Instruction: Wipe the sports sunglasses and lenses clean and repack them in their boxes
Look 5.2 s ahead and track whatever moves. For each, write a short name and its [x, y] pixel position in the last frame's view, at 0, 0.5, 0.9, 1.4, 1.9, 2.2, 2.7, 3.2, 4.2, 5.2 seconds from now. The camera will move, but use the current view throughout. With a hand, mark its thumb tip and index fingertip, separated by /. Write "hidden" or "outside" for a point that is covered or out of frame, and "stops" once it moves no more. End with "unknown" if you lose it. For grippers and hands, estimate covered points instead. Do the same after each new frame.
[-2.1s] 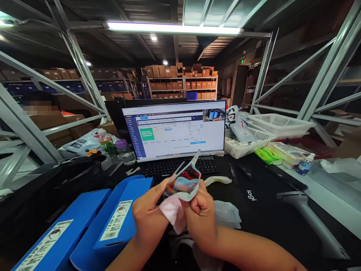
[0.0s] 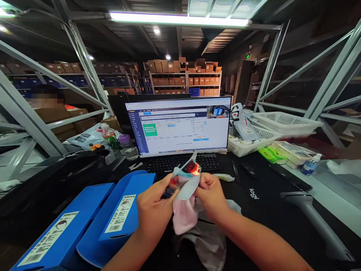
sports sunglasses with red mirrored lens: [185, 173] [186, 177] [176, 191] [168, 198] [176, 205] [175, 203] [185, 209] [187, 199] [179, 190] [190, 198]
pink and grey cleaning cloth: [186, 203] [185, 205] [195, 212] [219, 182] [198, 208] [192, 213] [214, 209] [201, 223] [190, 204] [201, 208]
left hand: [176, 185]/[177, 175] [177, 188]/[179, 178] [167, 189]/[178, 177] [162, 195]/[173, 180] [169, 198]/[182, 188] [168, 198]/[179, 187] [173, 201]/[184, 192] [184, 198]/[189, 194] [178, 191]/[185, 188] [186, 194]/[193, 191]
right hand: [188, 189]/[208, 191] [188, 192]/[209, 198] [194, 193]/[217, 187] [226, 173]/[248, 182] [200, 192]/[220, 194] [195, 210]/[211, 205] [212, 208]/[224, 198] [200, 202]/[215, 199] [190, 200]/[200, 194] [199, 201]/[215, 197]

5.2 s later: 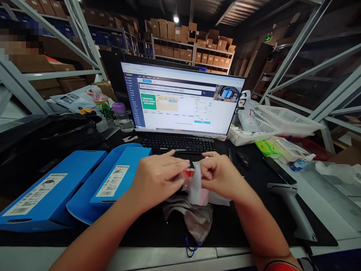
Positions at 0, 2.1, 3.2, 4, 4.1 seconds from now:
sports sunglasses with red mirrored lens: [188, 175] [183, 150] [190, 154] [180, 169] [182, 172]
pink and grey cleaning cloth: [197, 187] hidden [188, 186] [257, 137] [246, 149]
left hand: [184, 171]/[192, 169] [168, 159]/[168, 146] [185, 173]/[191, 159] [167, 167]/[184, 155] [165, 172]/[186, 159]

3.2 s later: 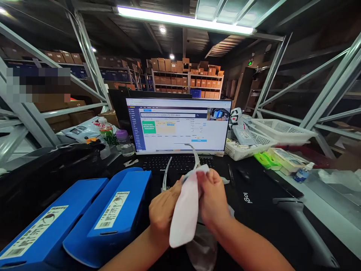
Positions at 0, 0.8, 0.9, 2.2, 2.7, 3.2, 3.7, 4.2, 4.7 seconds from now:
sports sunglasses with red mirrored lens: [186, 175] [179, 190] [181, 194] [177, 182] [184, 168] [190, 169] [190, 174] [191, 178] [188, 178]
pink and grey cleaning cloth: [186, 207] [244, 153] [236, 165] [195, 201] [189, 201] [194, 196] [188, 205] [184, 205] [181, 217]
left hand: [183, 194]/[186, 180] [166, 190]/[181, 176] [165, 195]/[184, 180] [174, 188]/[182, 174] [176, 199]/[184, 179] [185, 189]/[188, 179] [186, 194]/[188, 184] [178, 192]/[183, 189] [177, 194]/[180, 194]
right hand: [198, 172]/[212, 187] [239, 151]/[241, 146] [229, 162]/[227, 154] [196, 197]/[211, 197] [192, 190]/[206, 200] [196, 188]/[206, 204] [191, 195]/[208, 211] [184, 195]/[207, 204] [184, 196]/[207, 205]

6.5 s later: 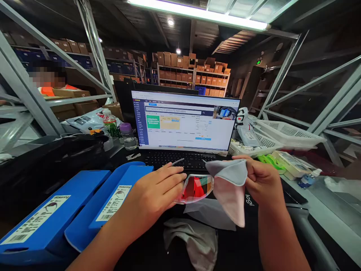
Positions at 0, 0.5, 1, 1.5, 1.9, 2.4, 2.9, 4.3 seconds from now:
sports sunglasses with red mirrored lens: [191, 187] [192, 190] [192, 185] [193, 183] [191, 207] [193, 207] [195, 206] [197, 198]
pink and grey cleaning cloth: [230, 187] [238, 184] [199, 212] [202, 217] [205, 219] [207, 216] [213, 218] [231, 189]
left hand: [181, 191]/[184, 189] [179, 194]/[184, 190] [193, 201]/[194, 202] [194, 203]/[195, 206] [195, 204]/[195, 207] [195, 206]/[193, 208] [198, 209]/[196, 207] [187, 199]/[187, 201]
right hand: [231, 171]/[255, 185] [240, 172]/[266, 186] [198, 195]/[217, 196] [198, 200]/[220, 196] [202, 201]/[222, 196] [201, 206]/[221, 197] [202, 209]/[223, 199] [234, 186]/[239, 180]

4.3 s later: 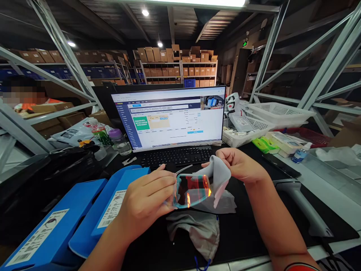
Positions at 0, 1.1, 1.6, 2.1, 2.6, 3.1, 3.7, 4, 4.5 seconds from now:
sports sunglasses with red mirrored lens: [187, 190] [189, 198] [188, 197] [189, 203] [188, 190] [186, 191] [190, 191] [187, 186] [165, 168]
pink and grey cleaning cloth: [218, 177] [209, 193] [204, 193] [203, 208] [203, 189] [205, 199] [210, 183] [206, 183] [195, 177]
left hand: [177, 193]/[176, 195] [187, 202]/[187, 194] [185, 199]/[187, 198] [190, 203]/[191, 202] [185, 200]/[185, 196] [184, 195]/[185, 189] [185, 194]/[186, 193] [182, 192]/[181, 190] [162, 179]/[159, 180]
right hand: [218, 173]/[227, 167] [203, 198]/[217, 185] [199, 199]/[217, 184] [200, 202]/[217, 192] [200, 191]/[217, 177] [197, 194]/[211, 176] [210, 184]/[225, 169] [202, 180]/[222, 173] [205, 156]/[199, 156]

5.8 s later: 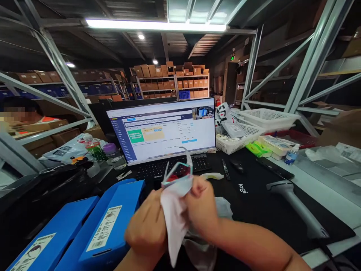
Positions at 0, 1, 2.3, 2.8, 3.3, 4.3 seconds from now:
sports sunglasses with red mirrored lens: [177, 175] [158, 170] [164, 173] [171, 178] [170, 186] [169, 183]
pink and grey cleaning cloth: [175, 215] [239, 164] [231, 168] stops
left hand: [168, 202]/[170, 198] [159, 186]/[157, 188] [142, 169]/[164, 173] [153, 183]/[149, 167] [149, 179]/[153, 182] [157, 183]/[152, 176]
right hand: [175, 188]/[198, 196] [234, 162]/[233, 161] [185, 170]/[180, 171] [194, 164]/[187, 165] [193, 168]/[186, 165] [179, 175]/[185, 174]

